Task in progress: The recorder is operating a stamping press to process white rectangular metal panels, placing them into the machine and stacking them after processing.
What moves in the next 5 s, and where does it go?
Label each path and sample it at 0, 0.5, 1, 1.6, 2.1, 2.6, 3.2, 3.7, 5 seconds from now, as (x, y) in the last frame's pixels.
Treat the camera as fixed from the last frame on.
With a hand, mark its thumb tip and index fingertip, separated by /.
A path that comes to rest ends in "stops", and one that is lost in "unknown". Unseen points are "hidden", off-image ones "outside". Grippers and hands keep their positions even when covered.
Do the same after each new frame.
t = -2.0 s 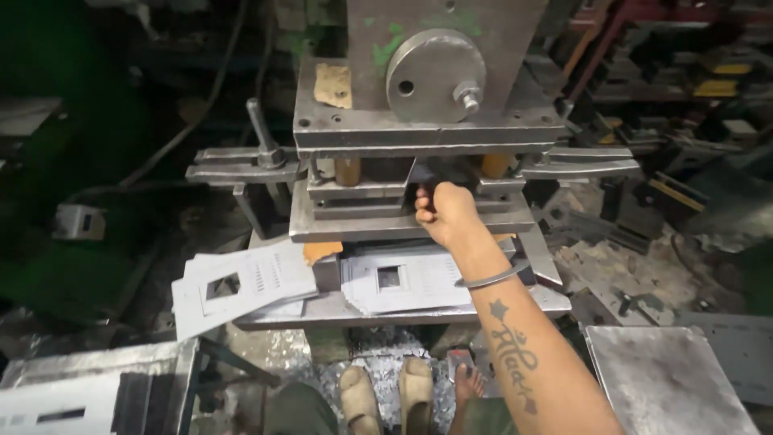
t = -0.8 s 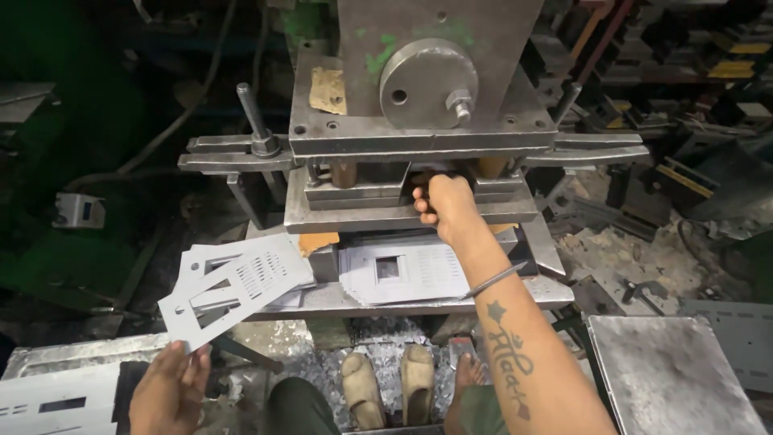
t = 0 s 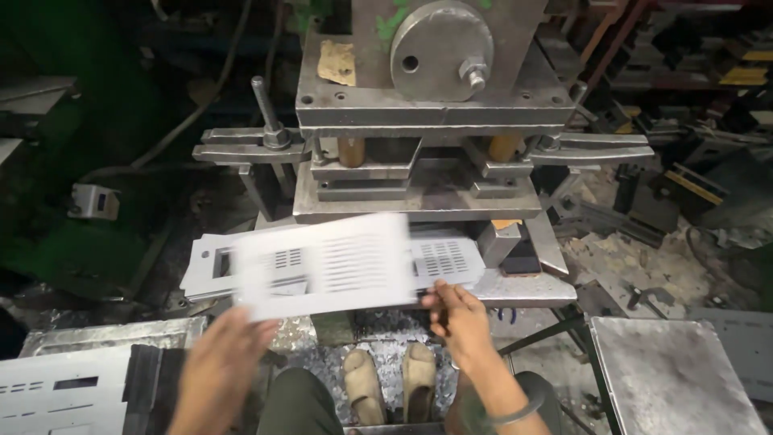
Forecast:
white slotted metal panel: (425, 265) (410, 262) (410, 262) (410, 262) (410, 262) (410, 262) (410, 262) (410, 262) hidden
white slotted metal panel: (324, 266) (418, 176) (420, 167) (431, 163) (435, 155) (432, 156) (432, 152) (429, 152) (412, 256)
left hand: (232, 313)/(252, 309) (347, 214)/(366, 215) (280, 263)/(269, 253) (303, 302)/(267, 253) (306, 306)/(267, 253) (312, 310)/(267, 255) (312, 307)/(267, 253) (310, 307)/(266, 253) (240, 276)/(199, 255)
right hand: (443, 285)/(437, 293) (432, 205)/(419, 204) (436, 175)/(431, 178) (447, 173)/(446, 169) (429, 174)/(423, 170) (430, 173)/(426, 174) (429, 168)/(428, 171) (428, 168)/(427, 172) (453, 280)/(447, 283)

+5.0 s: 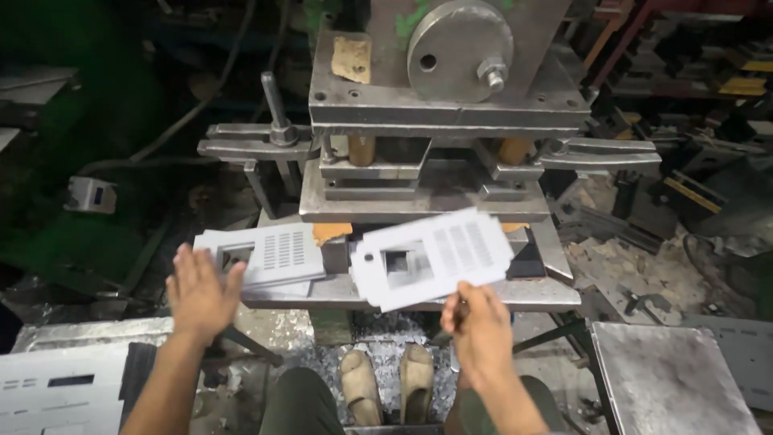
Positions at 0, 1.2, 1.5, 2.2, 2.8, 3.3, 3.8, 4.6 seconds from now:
white slotted metal panel: (432, 257) (415, 271) stops
white slotted metal panel: (258, 255) (247, 270) (244, 273) (403, 229) (432, 197) (451, 156) (453, 157) (445, 169)
left hand: (248, 273)/(207, 250) (194, 316)/(199, 317) (190, 323)/(199, 317) (314, 246)/(330, 247) (356, 213)/(370, 219) (276, 263)/(268, 251) (301, 309)/(260, 257) (297, 308)/(259, 256)
right hand: (465, 283)/(459, 286) (427, 318)/(420, 333) (425, 322)/(419, 338) (427, 273)/(413, 281) (446, 220)/(440, 229) (440, 173)/(436, 173) (437, 171)/(436, 174) (442, 177)/(438, 177)

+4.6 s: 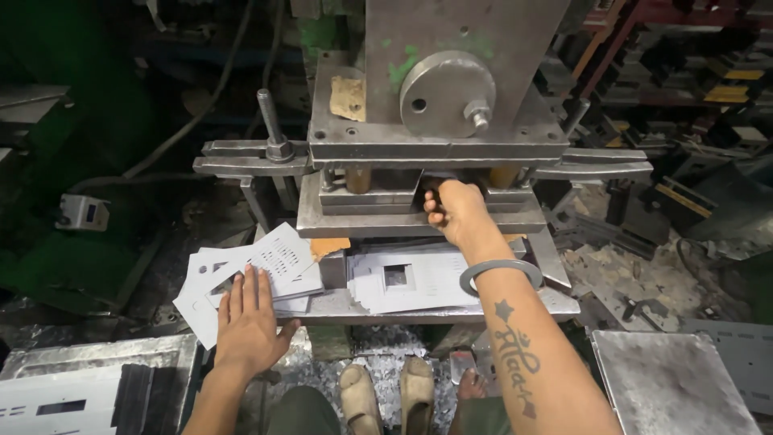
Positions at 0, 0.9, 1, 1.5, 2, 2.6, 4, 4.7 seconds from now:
white slotted metal panel: (440, 180) (415, 278) (415, 278) (415, 278) (415, 278) (415, 278) (415, 278) hidden
white slotted metal panel: (249, 278) (240, 272) (223, 271) (442, 237) (462, 181) (439, 166) (433, 177) (420, 270)
left hand: (296, 322)/(256, 271) (163, 331)/(185, 284) (155, 339)/(185, 287) (363, 277)/(389, 249) (322, 305)/(274, 255) (324, 306)/(272, 258) (325, 305)/(272, 259) (229, 305)/(229, 285)
right hand: (437, 189)/(433, 188) (439, 309)/(431, 320) (429, 315)/(419, 331) (468, 258)/(456, 253) (436, 205)/(425, 206) (437, 188)/(431, 182) (437, 183)/(430, 180) (439, 293)/(431, 307)

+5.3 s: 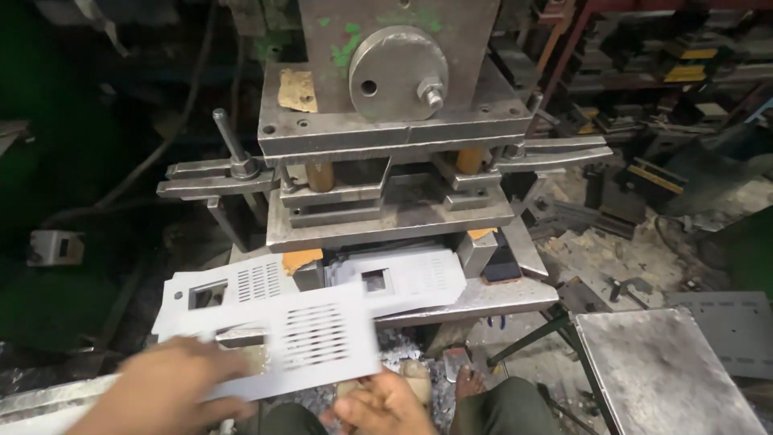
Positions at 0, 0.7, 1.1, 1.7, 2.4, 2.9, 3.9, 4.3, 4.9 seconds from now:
white slotted metal panel: (272, 346) (421, 185) (408, 173) (406, 172) (400, 186) (401, 263) (392, 286) stops
white slotted metal panel: (230, 288) (230, 288) (230, 288) (230, 288) (230, 288) (230, 288) (207, 317) (216, 313) (414, 182)
left hand: (243, 416)/(240, 376) (291, 318)/(238, 279) (300, 338)/(234, 286) (300, 338)/(234, 286) (299, 338)/(234, 286) (266, 321)/(227, 290) (127, 352)/(132, 367) (140, 359)/(148, 345) (284, 266)/(302, 264)
right hand: (344, 392)/(337, 369) (422, 213)/(416, 214) (393, 192)/(384, 201) (401, 191)/(395, 190) (404, 192)/(395, 187) (427, 286)/(421, 300) (433, 340)/(426, 354) (428, 336)/(418, 350) (397, 204)/(390, 215)

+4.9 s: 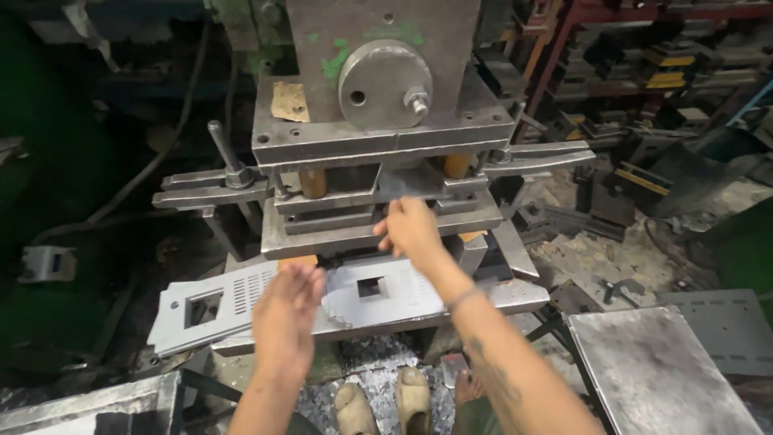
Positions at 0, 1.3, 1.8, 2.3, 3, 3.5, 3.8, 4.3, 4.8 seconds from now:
white slotted metal panel: (408, 185) (399, 179) (397, 178) (397, 186) (401, 181) (379, 295) stops
white slotted metal panel: (220, 304) (220, 304) (220, 304) (220, 304) (222, 307) (212, 317) (217, 329) (203, 329) (326, 284)
left hand: (283, 268)/(300, 266) (301, 332)/(244, 288) (302, 330)/(243, 287) (302, 331)/(244, 287) (202, 356)/(149, 343) (146, 363)/(152, 369) (149, 382)/(160, 390) (131, 394)/(142, 396) (219, 328)/(240, 323)
right hand: (392, 206)/(386, 218) (404, 197)/(393, 194) (400, 197)/(389, 196) (404, 193)/(394, 192) (394, 190)/(388, 188) (412, 310)/(407, 319) (416, 319)/(410, 339) (398, 359)/(394, 378) (380, 343)/(368, 352)

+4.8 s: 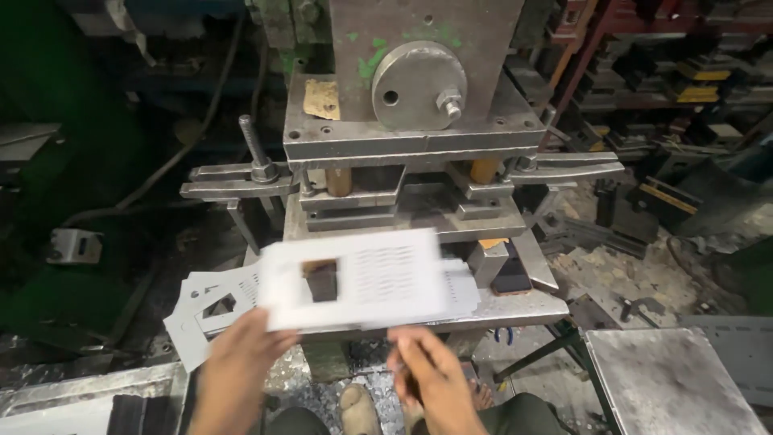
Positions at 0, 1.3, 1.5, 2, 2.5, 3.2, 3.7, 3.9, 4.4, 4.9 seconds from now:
white slotted metal panel: (351, 280) (425, 186) (425, 184) (422, 193) (409, 233) (409, 291) stops
white slotted metal panel: (217, 314) (217, 314) (217, 314) (217, 314) (236, 298) (254, 308) (424, 244) (424, 205) (419, 179) (417, 181)
left hand: (247, 316)/(265, 313) (293, 330)/(242, 297) (292, 329)/(241, 296) (293, 328)/(242, 295) (257, 346)/(246, 297) (216, 366)/(232, 333) (287, 319)/(271, 283) (298, 326)/(263, 284) (308, 344)/(262, 289) (308, 343)/(261, 291)
right hand: (404, 341)/(391, 350) (421, 203)/(412, 203) (422, 204)/(411, 203) (425, 207)/(413, 202) (437, 249)/(433, 258) (387, 334)/(364, 340) (458, 261)/(446, 250) (460, 221)/(448, 222) (414, 201)/(404, 212) (416, 197)/(412, 198)

